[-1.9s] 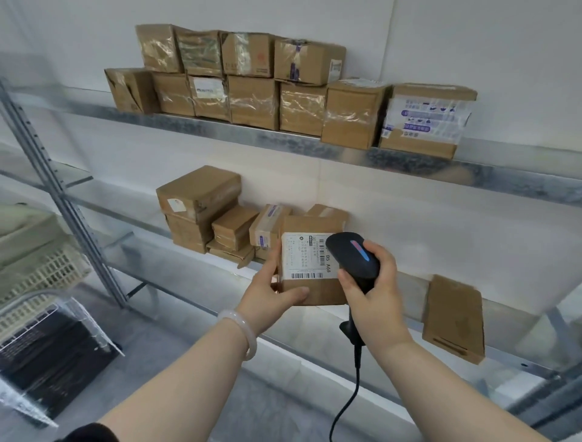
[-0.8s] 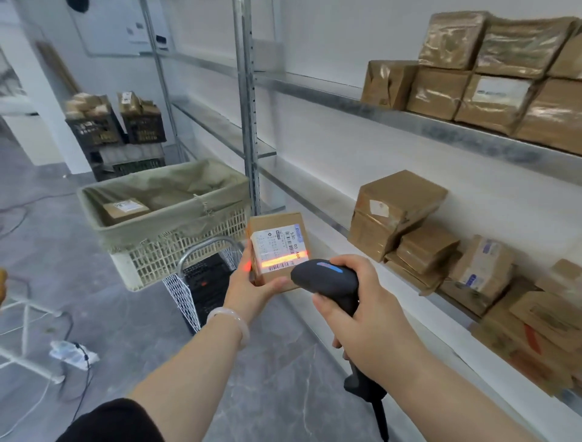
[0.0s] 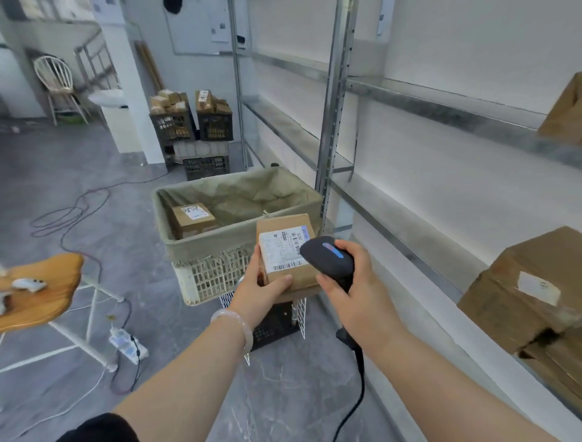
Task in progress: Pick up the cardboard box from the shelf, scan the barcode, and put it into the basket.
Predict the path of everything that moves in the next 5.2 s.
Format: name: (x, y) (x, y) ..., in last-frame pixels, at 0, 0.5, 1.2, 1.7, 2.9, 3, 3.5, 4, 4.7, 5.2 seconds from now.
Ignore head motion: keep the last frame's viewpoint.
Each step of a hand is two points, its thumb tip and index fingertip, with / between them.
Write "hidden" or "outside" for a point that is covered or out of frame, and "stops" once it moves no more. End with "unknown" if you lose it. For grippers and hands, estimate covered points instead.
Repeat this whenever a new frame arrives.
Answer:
black corded barcode scanner: (328, 259) (300, 187) (210, 183) (242, 176) outside outside hidden hidden hidden hidden
small cardboard box with white and blue label: (287, 252) (266, 196) (188, 195) (187, 209) hidden hidden hidden hidden hidden hidden
left hand: (292, 276)/(263, 240) (274, 209)/(254, 203) (190, 199)/(176, 199) (231, 193)/(222, 179) outside outside unknown
right hand: (320, 273)/(334, 242) (294, 196)/(303, 177) (206, 188)/(212, 175) (236, 186)/(243, 169) outside outside unknown

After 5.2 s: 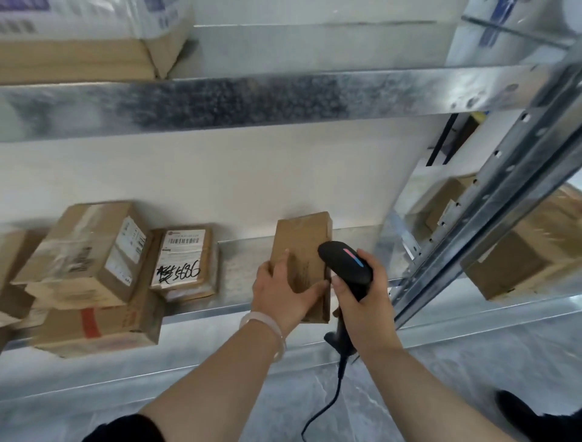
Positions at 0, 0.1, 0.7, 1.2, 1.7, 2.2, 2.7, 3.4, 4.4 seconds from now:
black corded barcode scanner: (346, 265) (343, 264) (308, 266) (324, 263) (305, 261) (278, 265) (245, 286) (248, 327) outside
flat rectangular cardboard box: (303, 262) (297, 258) (279, 266) (275, 264) (261, 264) (213, 251) (188, 249) (190, 256) outside
left hand: (327, 279)/(288, 247) (334, 283)/(287, 244) (294, 291)/(294, 277) (264, 286)/(238, 236) (256, 284)/(221, 232) (206, 266)/(161, 217) (185, 265)/(131, 217) (183, 275)/(134, 227) outside
right hand: (335, 276)/(353, 251) (330, 276)/(352, 249) (297, 284)/(318, 248) (312, 275)/(338, 246) (293, 280)/(315, 242) (268, 290)/(281, 243) (237, 313)/(245, 272) (235, 358)/(250, 307) outside

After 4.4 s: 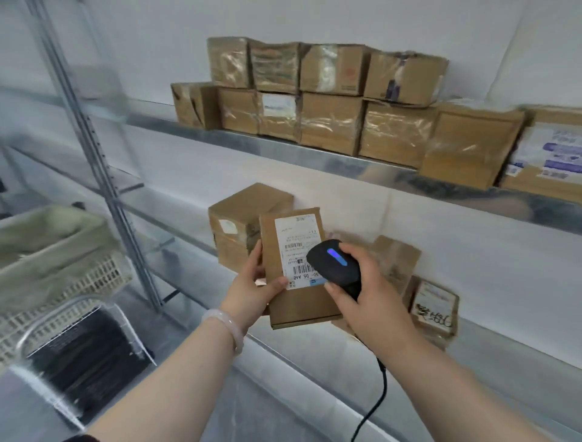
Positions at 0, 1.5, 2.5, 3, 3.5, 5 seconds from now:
black corded barcode scanner: (335, 264) (11, 213) (34, 182) (154, 193) (252, 232) (427, 265)
flat rectangular cardboard box: (298, 267) (16, 269) (1, 289) stops
left hand: (287, 278)/(263, 238) outside (37, 204)/(29, 184) (153, 206)/(154, 178) (249, 235)/(257, 203) (401, 266)/(382, 240)
right hand: (327, 284)/(337, 245) (11, 222)/(12, 202) (31, 194)/(31, 173) (147, 202)/(157, 184) (245, 243)/(257, 221) (414, 267)/(438, 257)

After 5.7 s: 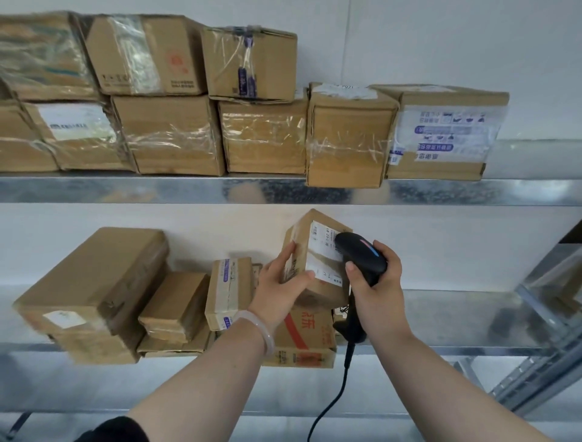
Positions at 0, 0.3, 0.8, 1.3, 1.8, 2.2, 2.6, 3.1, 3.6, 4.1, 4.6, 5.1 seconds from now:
black corded barcode scanner: (362, 256) (352, 260) (321, 259) (219, 277) outside outside outside outside outside hidden hidden outside
taped cardboard box with torn white label: (316, 259) (309, 264) (266, 257) (150, 292) outside outside outside outside outside hidden hidden outside
left hand: (317, 271)/(297, 240) (311, 285)/(286, 242) (261, 266)/(243, 242) (165, 295)/(137, 268) outside outside outside outside outside unknown
right hand: (350, 263)/(372, 242) (341, 274)/(361, 247) (311, 279)/(330, 246) (210, 303)/(223, 260) outside outside outside outside outside unknown

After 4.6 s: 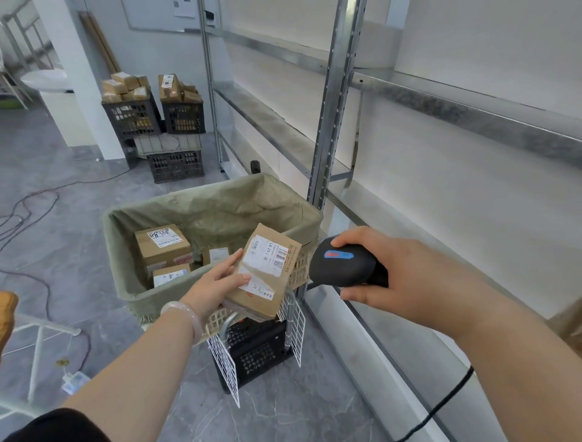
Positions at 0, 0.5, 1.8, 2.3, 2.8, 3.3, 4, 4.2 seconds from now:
black corded barcode scanner: (344, 263) (294, 203) (320, 193) outside hidden hidden hidden hidden
taped cardboard box with torn white label: (264, 271) (260, 231) hidden hidden hidden hidden hidden hidden
left hand: (251, 276)/(246, 249) (250, 233)/(241, 222) (303, 202)/(300, 180) (530, 323)/(540, 277) outside unknown
right hand: (339, 294)/(333, 243) (289, 218)/(294, 190) (310, 203)/(325, 183) (554, 346)/outside unknown

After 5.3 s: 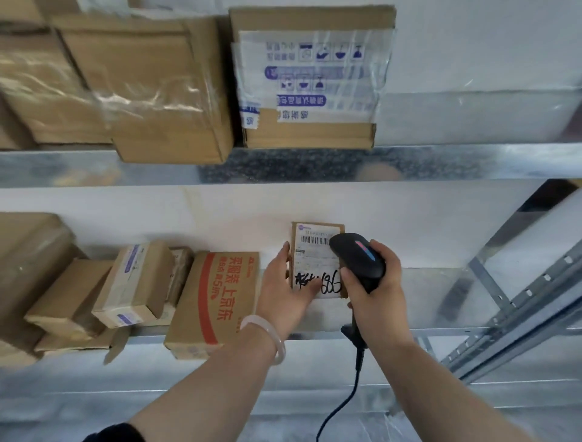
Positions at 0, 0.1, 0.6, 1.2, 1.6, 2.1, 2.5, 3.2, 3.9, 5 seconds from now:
black corded barcode scanner: (358, 258) (348, 254) (166, 292) outside hidden hidden hidden hidden outside outside
small cardboard box with black handwriting on label: (317, 260) (306, 255) (146, 281) outside hidden hidden outside hidden hidden hidden
left hand: (323, 280)/(303, 245) (318, 275)/(289, 235) (146, 308)/(123, 266) outside unknown
right hand: (347, 270)/(369, 244) (338, 269)/(361, 240) (156, 315)/(170, 272) outside unknown

